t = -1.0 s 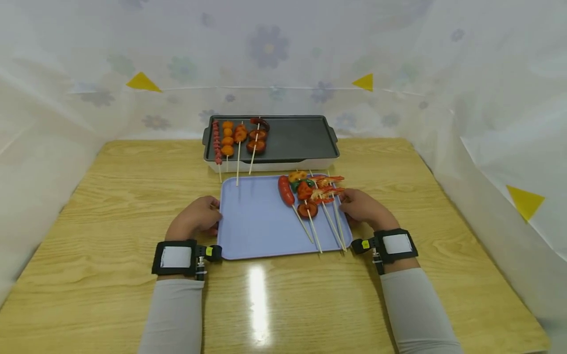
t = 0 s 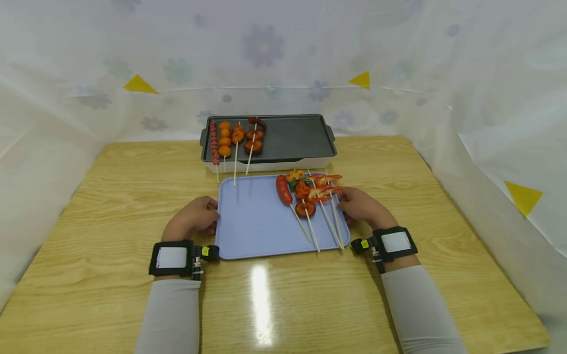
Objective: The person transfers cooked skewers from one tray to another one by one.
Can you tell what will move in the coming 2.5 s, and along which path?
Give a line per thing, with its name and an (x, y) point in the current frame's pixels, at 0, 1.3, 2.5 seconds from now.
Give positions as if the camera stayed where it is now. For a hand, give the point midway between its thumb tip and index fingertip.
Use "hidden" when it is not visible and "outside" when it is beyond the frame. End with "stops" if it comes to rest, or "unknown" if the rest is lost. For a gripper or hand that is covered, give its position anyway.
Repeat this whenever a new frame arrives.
left hand: (221, 213) (243, 167) (247, 165)

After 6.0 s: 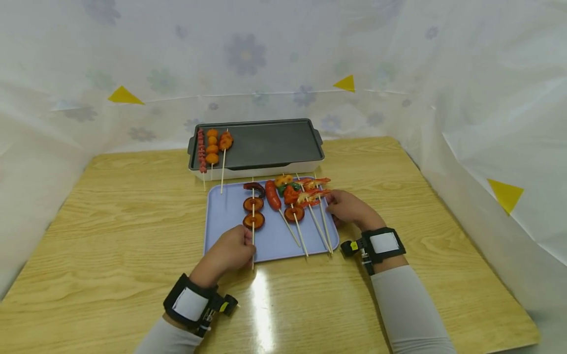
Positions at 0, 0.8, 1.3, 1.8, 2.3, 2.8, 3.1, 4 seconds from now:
left hand: (254, 246) (259, 239) (250, 215) (260, 213) (241, 200) (237, 171) (236, 165) (228, 171)

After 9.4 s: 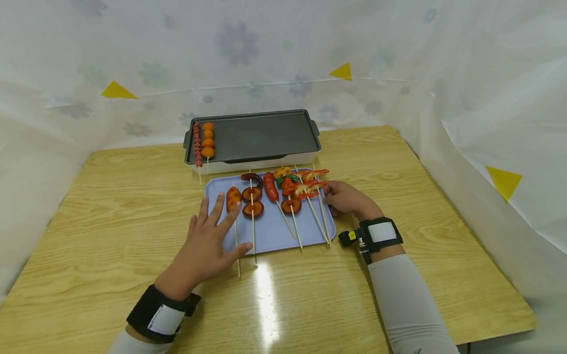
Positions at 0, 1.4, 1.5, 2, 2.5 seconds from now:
left hand: (247, 224) (217, 163) (216, 162) (205, 168) (207, 165)

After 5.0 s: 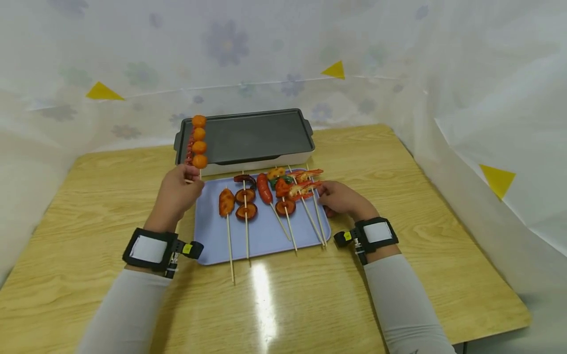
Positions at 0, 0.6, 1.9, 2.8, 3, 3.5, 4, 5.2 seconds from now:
skewer with four orange balls: (199, 147) (202, 172) (210, 212) (218, 213) stops
left hand: (202, 178) (202, 205) (209, 243) (214, 246) (216, 246) (219, 221) (229, 216) (194, 174)

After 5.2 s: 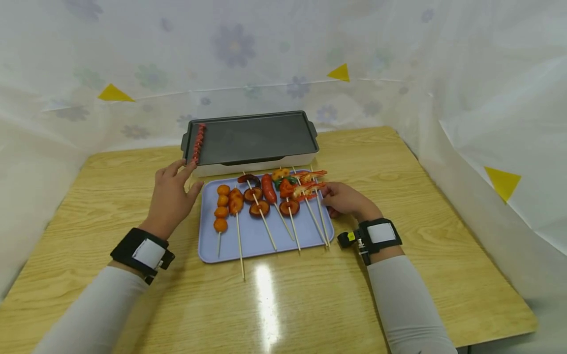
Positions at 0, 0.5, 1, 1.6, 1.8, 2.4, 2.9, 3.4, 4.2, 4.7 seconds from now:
skewer with small red meat pieces: (198, 146) (199, 146) (196, 144) (191, 139) (189, 138) (192, 144) (198, 162) (200, 177) (206, 202) (208, 210)
left hand: (201, 174) (192, 174) (196, 180) (197, 184) (197, 184) (197, 192) (196, 213) (197, 231) (204, 252) (205, 256)

